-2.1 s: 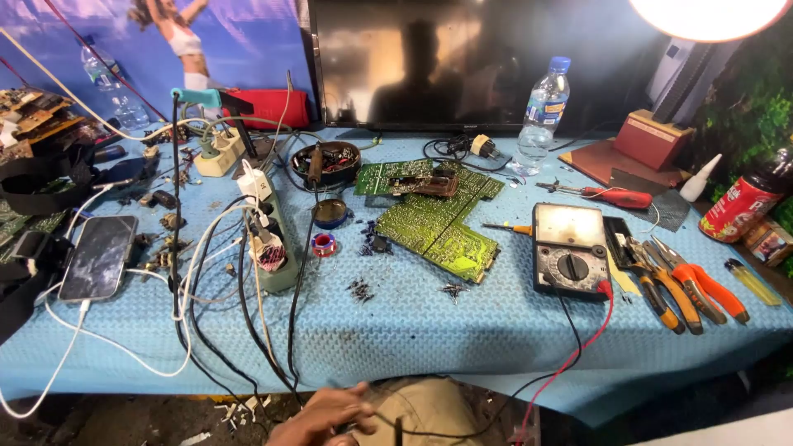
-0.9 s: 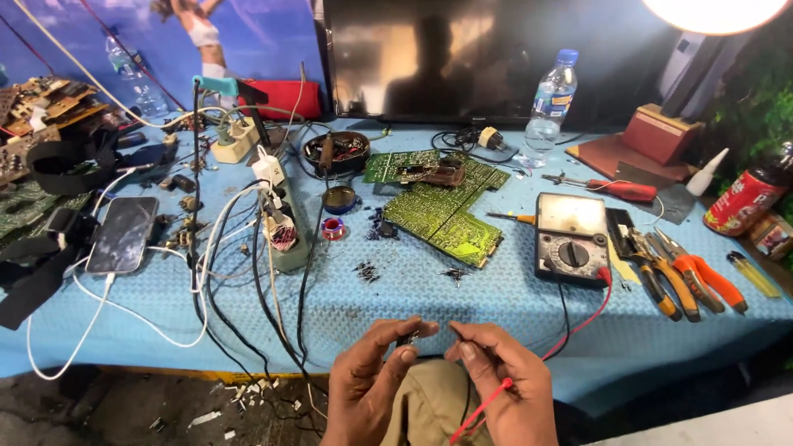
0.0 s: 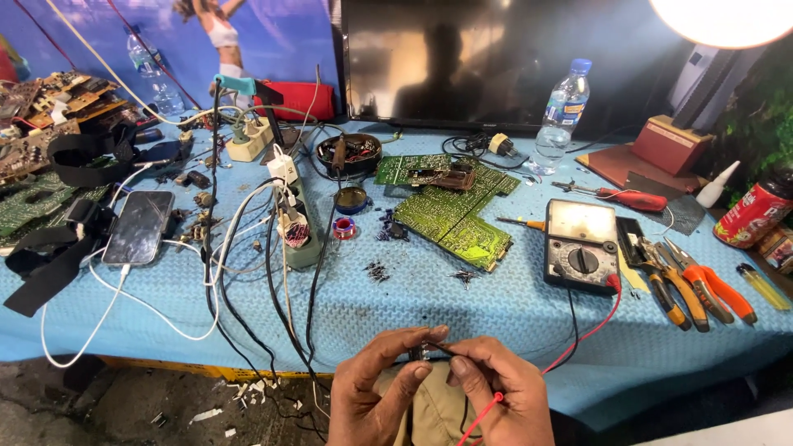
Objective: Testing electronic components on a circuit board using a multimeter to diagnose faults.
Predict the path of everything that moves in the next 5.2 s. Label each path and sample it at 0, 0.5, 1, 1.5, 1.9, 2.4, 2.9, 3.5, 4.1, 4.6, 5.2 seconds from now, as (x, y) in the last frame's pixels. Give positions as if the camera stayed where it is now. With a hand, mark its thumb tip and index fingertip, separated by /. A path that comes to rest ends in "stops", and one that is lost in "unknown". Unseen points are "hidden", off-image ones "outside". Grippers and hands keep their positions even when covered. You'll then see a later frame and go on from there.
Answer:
small black component with metal pins: (419, 353) (415, 346) (416, 351) (429, 361) (423, 358) (422, 359) (421, 362) stops
red multimeter probe: (481, 418) (475, 408) (522, 378) (502, 370) (502, 376) (500, 378) (498, 378) (494, 379) (505, 387) stops
black multimeter lead wire: (466, 396) (449, 387) (448, 396) (460, 398) (457, 400) (456, 401) stops
left hand: (425, 360)/(434, 331) (419, 354)/(422, 331) (422, 358)/(427, 339) (438, 370)/(439, 344) (433, 368)/(434, 345) (435, 368)/(435, 346) (434, 373)/(432, 348) (431, 375)/(429, 348) stops
right hand: (455, 360)/(445, 355) (463, 351)/(448, 350) (615, 397)/(505, 360) (492, 376)/(485, 358) (489, 383)/(481, 366) (485, 384)/(478, 369) (483, 387)/(478, 372) (480, 389)/(476, 376) (496, 397)/(485, 378) (494, 402)/(482, 383) (505, 402)/(486, 380)

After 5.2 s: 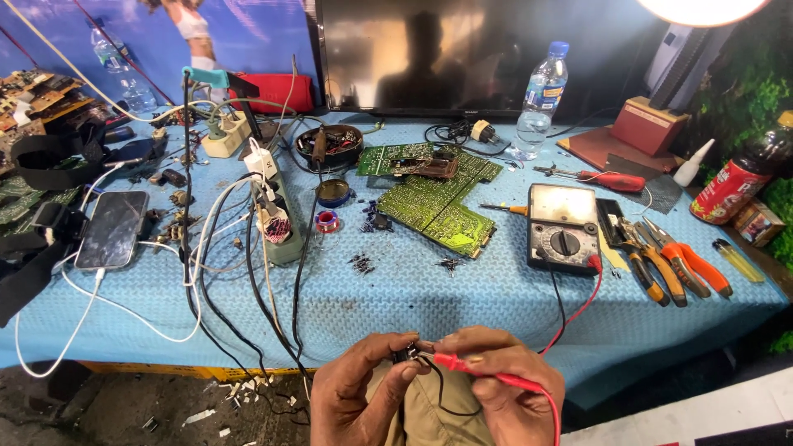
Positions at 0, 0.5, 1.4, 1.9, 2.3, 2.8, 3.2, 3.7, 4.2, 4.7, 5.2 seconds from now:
red multimeter probe: (483, 372) (464, 346) (464, 353) (464, 358) (467, 360) (465, 359) (464, 360) (472, 353) (463, 357) (455, 364) (479, 365)
black multimeter lead wire: (440, 393) (433, 393) (426, 369) (422, 370) (423, 371) (422, 372) (424, 377) (424, 377) (420, 374) (422, 382) (426, 394)
left hand: (416, 367)/(415, 339) (407, 364)/(407, 338) (405, 372)/(402, 339) (402, 373)/(397, 341) (402, 374)/(394, 339) (404, 376)/(397, 344) (405, 378)/(399, 349) stops
right hand: (487, 385)/(469, 364) (426, 371)/(433, 350) (428, 379)/(435, 372) (427, 380)/(433, 375) (430, 379)/(437, 376) (427, 382)/(434, 377) (428, 382)/(433, 378) (431, 385)/(440, 360) (411, 384)/(425, 369) (403, 393)/(418, 380) (475, 383)/(453, 354)

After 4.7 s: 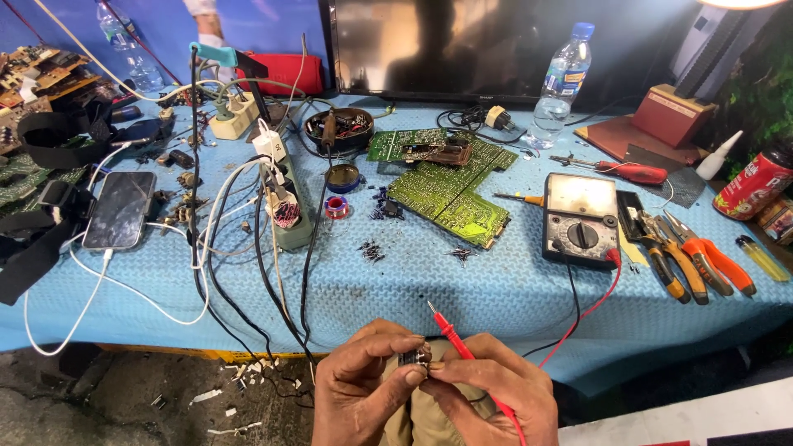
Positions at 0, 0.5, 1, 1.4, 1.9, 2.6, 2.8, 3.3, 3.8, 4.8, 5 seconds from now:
small black component with metal pins: (413, 358) (407, 359) (405, 360) (405, 363) (408, 365) (406, 371) (404, 372) (408, 374) (416, 375) stops
red multimeter probe: (471, 359) (497, 361) (483, 375) (481, 376) (486, 377) (488, 379) (488, 380) (503, 384) (514, 392) (499, 392) (498, 392)
black multimeter lead wire: (436, 377) (439, 389) (439, 390) (439, 390) (444, 392) (444, 392) (446, 393) (448, 393) (452, 395) stops
left hand: (418, 368)/(417, 343) (413, 369)/(412, 346) (409, 369)/(410, 346) (410, 372)/(411, 347) (415, 375)/(415, 353) (414, 383)/(413, 356) (412, 386)/(410, 355) (414, 387)/(415, 359) (423, 390)/(423, 361) stops
right hand: (415, 386)/(432, 374) (493, 380)/(470, 349) (484, 389)/(455, 357) (480, 385)/(452, 359) (486, 385)/(458, 362) (486, 385)/(458, 364) (486, 387)/(456, 364) (505, 393)/(473, 371) (490, 396)/(481, 369) (470, 397)/(467, 375) (470, 400)/(466, 376)

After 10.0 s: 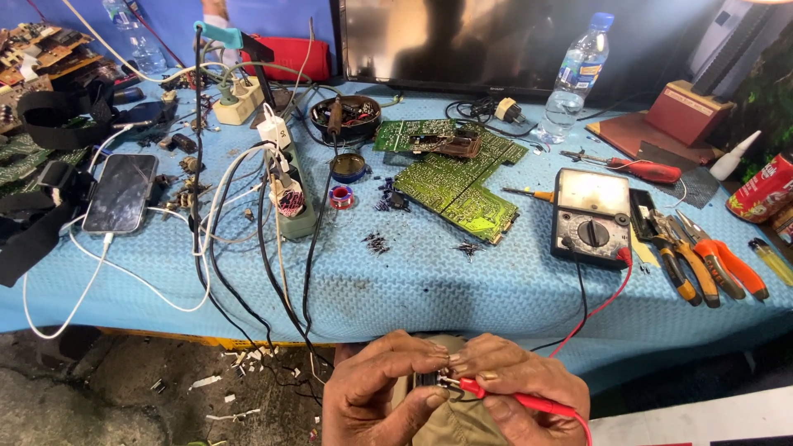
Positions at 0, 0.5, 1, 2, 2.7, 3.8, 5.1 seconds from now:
small black component with metal pins: (430, 379) (432, 381) (431, 388) (445, 397) (442, 392) (448, 390) (440, 381)
red multimeter probe: (514, 398) (517, 398) (570, 361) (574, 359) (532, 394) (536, 393) (532, 401)
black multimeter lead wire: (462, 396) (463, 397) (475, 401) (489, 397) (472, 405) (480, 402) (468, 402)
left hand: (442, 393)/(440, 363) (444, 394)/(442, 364) (438, 403)/(441, 368) (455, 414)/(456, 380) (449, 408)/(454, 373) (464, 404)/(456, 372) (462, 383)/(445, 363)
right hand: (491, 408)/(480, 383) (488, 408)/(482, 385) (602, 347)/(577, 357) (603, 346)/(581, 359) (519, 402)/(500, 384) (525, 403)/(501, 379) (496, 403)/(490, 376)

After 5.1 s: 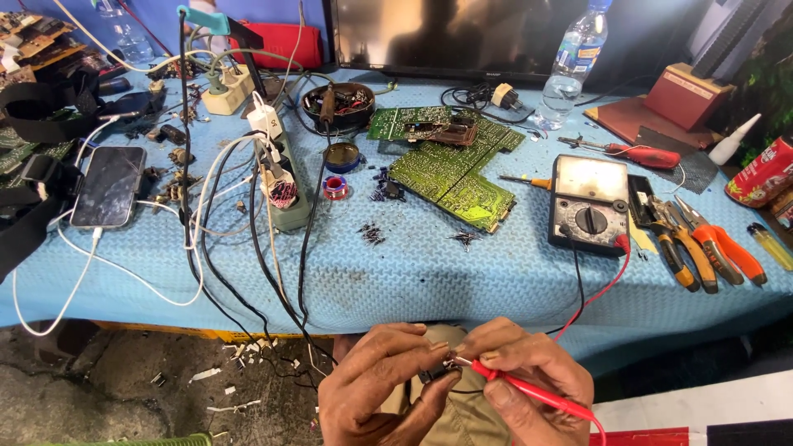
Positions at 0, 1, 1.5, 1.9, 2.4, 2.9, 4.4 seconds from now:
left hand: (459, 372)/(441, 352) (459, 371)/(443, 356) (464, 386)/(447, 359) (465, 388)/(449, 358) (467, 388)/(453, 357) (464, 387)/(449, 360) (460, 392)/(446, 363)

